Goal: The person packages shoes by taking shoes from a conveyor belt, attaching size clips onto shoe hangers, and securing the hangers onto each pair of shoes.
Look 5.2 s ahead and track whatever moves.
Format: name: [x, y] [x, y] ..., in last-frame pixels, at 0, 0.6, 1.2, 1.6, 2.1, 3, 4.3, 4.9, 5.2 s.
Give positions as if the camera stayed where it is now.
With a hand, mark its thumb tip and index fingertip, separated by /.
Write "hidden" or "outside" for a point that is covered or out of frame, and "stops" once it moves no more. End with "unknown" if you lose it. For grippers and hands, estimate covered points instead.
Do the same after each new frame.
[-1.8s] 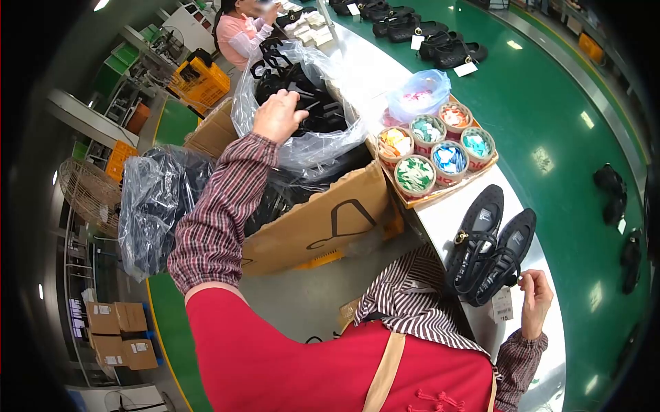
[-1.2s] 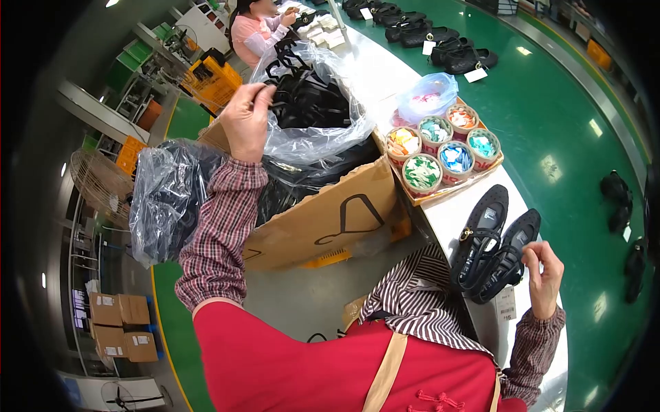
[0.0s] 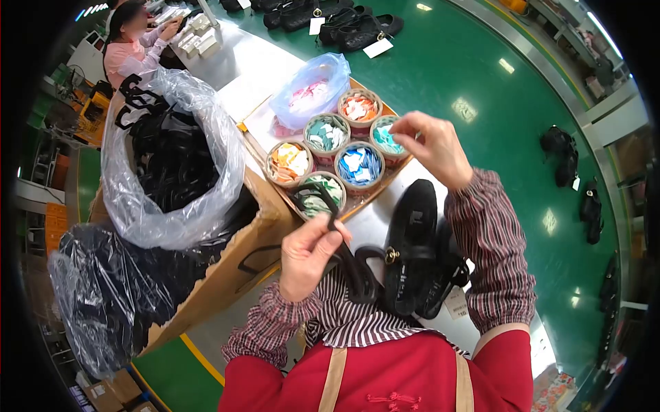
black plastic shoe hanger: [340, 242] [349, 239] [361, 274] [336, 267] [328, 266] [334, 271] [463, 330] [473, 327] [464, 326]
orange size clip: hidden hidden hidden hidden hidden [281, 163] [499, 318] [490, 328] [512, 308]
left hand: [340, 233]/[345, 235] [354, 235]/[357, 236] [363, 261]/[369, 259] [339, 259]/[345, 258] [332, 258]/[338, 257] [338, 261]/[345, 262] [460, 310]/[459, 310] [479, 317]/[475, 319] [470, 312]/[468, 317]
right hand: [397, 137]/[397, 130] [358, 108]/[359, 105] [370, 110]/[371, 106] [300, 158]/[301, 153] [282, 168]/[284, 163] [288, 156]/[290, 152] [497, 316]/[499, 314] [484, 320]/[487, 313] [507, 305]/[507, 301]

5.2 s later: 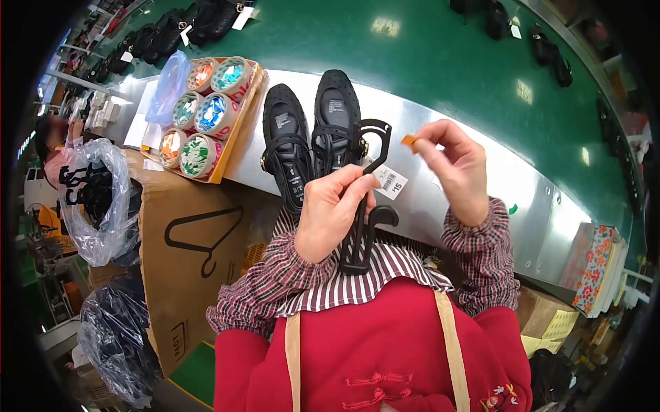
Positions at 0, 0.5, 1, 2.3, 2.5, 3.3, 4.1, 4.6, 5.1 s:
pair of black buckled shoes: [312, 139] [312, 139] [312, 139] [304, 137] [309, 138] [317, 141] [310, 105] outside outside
pair of black buckled shoes: [217, 18] [217, 18] [217, 18] [217, 18] [217, 18] [217, 18] [217, 18] [217, 18] [272, 15]
black plastic shoe hanger: [364, 198] [350, 211] [343, 199] [293, 103] [296, 99] [310, 110] [305, 76] hidden hidden
orange size clip: [409, 141] [364, 137] [343, 122] [268, 60] [283, 47] [308, 54] [286, 36] hidden hidden
left hand: [370, 178]/[377, 187] [361, 199]/[360, 209] [352, 178]/[357, 192] [319, 210]/[321, 206] [320, 214]/[323, 207] [309, 215]/[323, 191] [274, 195]/[266, 175] [297, 158]/[273, 130] [296, 156]/[272, 130]
right hand: [416, 146]/[416, 141] [382, 141]/[375, 127] [365, 157]/[360, 124] [308, 127]/[310, 109] [295, 117]/[306, 88] [400, 192]/[399, 186] [309, 181]/[332, 165] [251, 4]/outside [240, 15]/[262, 7]

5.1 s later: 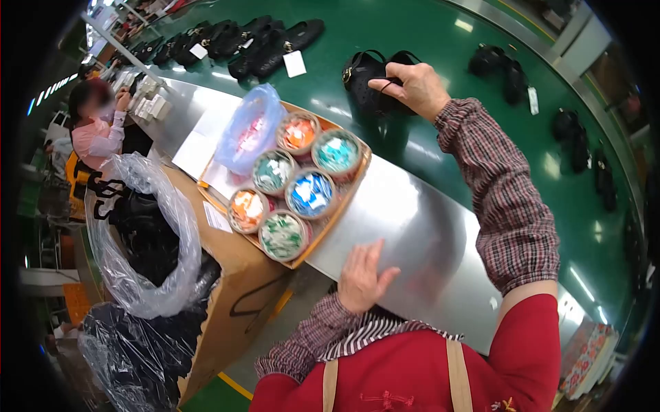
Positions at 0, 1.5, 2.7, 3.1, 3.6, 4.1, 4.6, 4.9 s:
pair of black buckled shoes: [379, 80] [420, 255] stops
black plastic shoe hanger: hidden hidden hidden hidden [100, 286] [390, 342] [406, 347] [409, 350]
blue size clip: [509, 259] [509, 259] [505, 289] [472, 292] [475, 296] [419, 315] [429, 286] [434, 287]
left hand: [394, 267]/[380, 238] [371, 283]/[369, 251] [241, 337]/[233, 330] [165, 230]/[159, 227] [77, 279]/[79, 266] [399, 325]/[404, 323] [417, 322]/[407, 325] [423, 324]/[411, 328]
right hand: [371, 84]/[392, 82] [490, 291]/[484, 291] [507, 287]/[508, 290] [475, 291]/[477, 291] [481, 294]/[481, 297] [432, 319]/[430, 313] [433, 304]/[433, 288] [440, 302]/[433, 289]

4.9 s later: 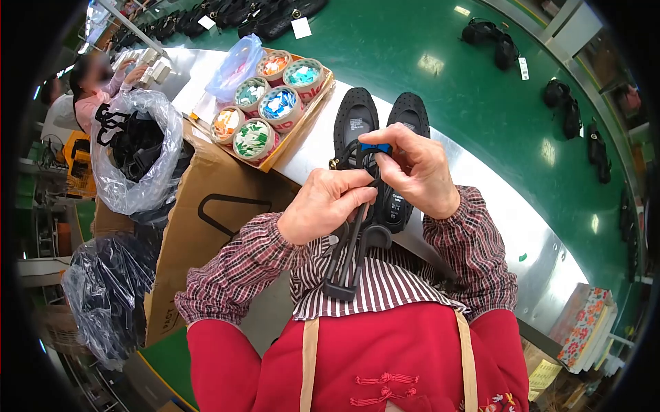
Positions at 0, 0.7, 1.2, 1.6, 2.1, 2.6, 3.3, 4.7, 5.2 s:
pair of black buckled shoes: [382, 157] [382, 157] [381, 157] [380, 156] [381, 155] [383, 157] [399, 109] hidden hidden
black plastic shoe hanger: [357, 221] [380, 120] [384, 136] [383, 131] [380, 128] [382, 117] hidden hidden hidden
blue size clip: [374, 147] [369, 53] [370, 81] [373, 75] [369, 73] [384, 59] hidden hidden hidden
left hand: [371, 194]/[361, 203] [336, 111]/[348, 115] [368, 227]/[391, 217] [369, 226]/[389, 219] [371, 227]/[384, 222] [371, 229]/[387, 223] [296, 103]/[393, 68] [332, 126]/[428, 6] [248, 47]/outside
right hand: [380, 157]/[367, 135] [404, 175]/[408, 139] [402, 145]/[404, 130] [387, 138]/[395, 124] [397, 143]/[400, 128] [374, 125]/[388, 102] [385, 242]/[383, 216] [428, 29]/[427, 2] [290, 34]/[292, 24]

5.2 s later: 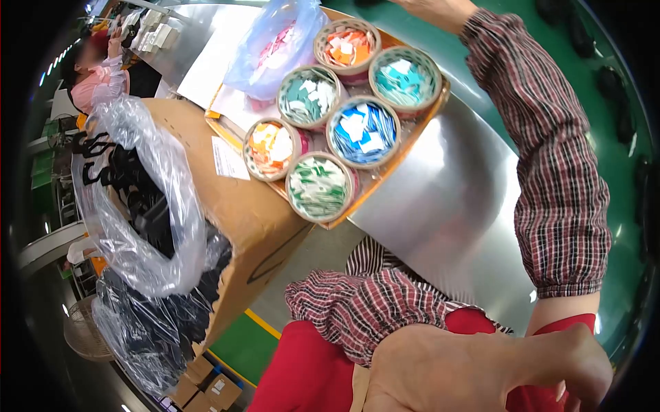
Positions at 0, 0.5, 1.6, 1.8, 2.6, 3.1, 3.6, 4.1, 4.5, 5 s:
pair of black buckled shoes: hidden hidden [506, 237] [501, 214] stops
orange size clip with white back: hidden hidden hidden hidden hidden [541, 287] [573, 253] [564, 267] stops
green size clip: [562, 311] [562, 311] [562, 311] [562, 311] [562, 311] [562, 311] [562, 311] [562, 311] [563, 306] [566, 295]
right hand: outside outside [481, 320]/[495, 318] [520, 288]/[541, 280] [530, 290]/[523, 284] [534, 294]/[540, 292] [564, 258]/[573, 254] [562, 279]/[568, 277] [560, 311]/[570, 310] [584, 274]/[588, 270]

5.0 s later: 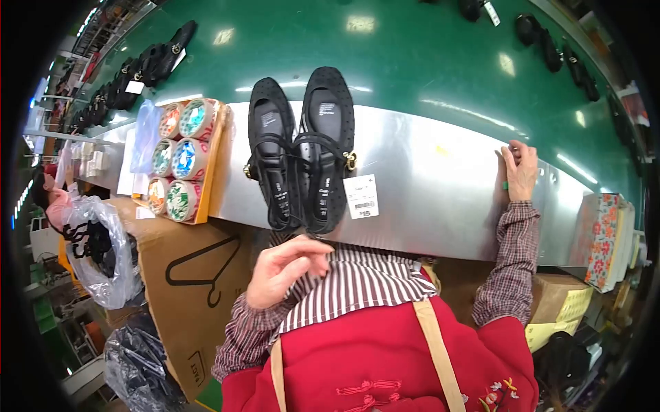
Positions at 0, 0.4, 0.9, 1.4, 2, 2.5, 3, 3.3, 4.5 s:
black plastic shoe hanger: hidden hidden hidden hidden [86, 254] [124, 246] [258, 237] [261, 236] [285, 140]
green size clip: [505, 185] [506, 183] [475, 148] [420, 98] [416, 110] [282, 141] [240, 160] [264, 157] [274, 80]
left hand: [308, 261]/[326, 251] [294, 260]/[311, 248] [286, 267]/[301, 257] [95, 263]/[96, 254] [82, 257]/[79, 258] [110, 235]/[116, 232] [256, 220]/[262, 226] [266, 214]/[265, 220] [299, 228]/[312, 218]
right hand: [507, 149]/[511, 143] [510, 193]/[519, 173] [518, 145]/[516, 145] [420, 96]/[417, 85] [416, 105]/[418, 107] [267, 148]/[272, 148] [237, 164]/[228, 157] [258, 177]/[243, 160] [301, 140]/[297, 117]

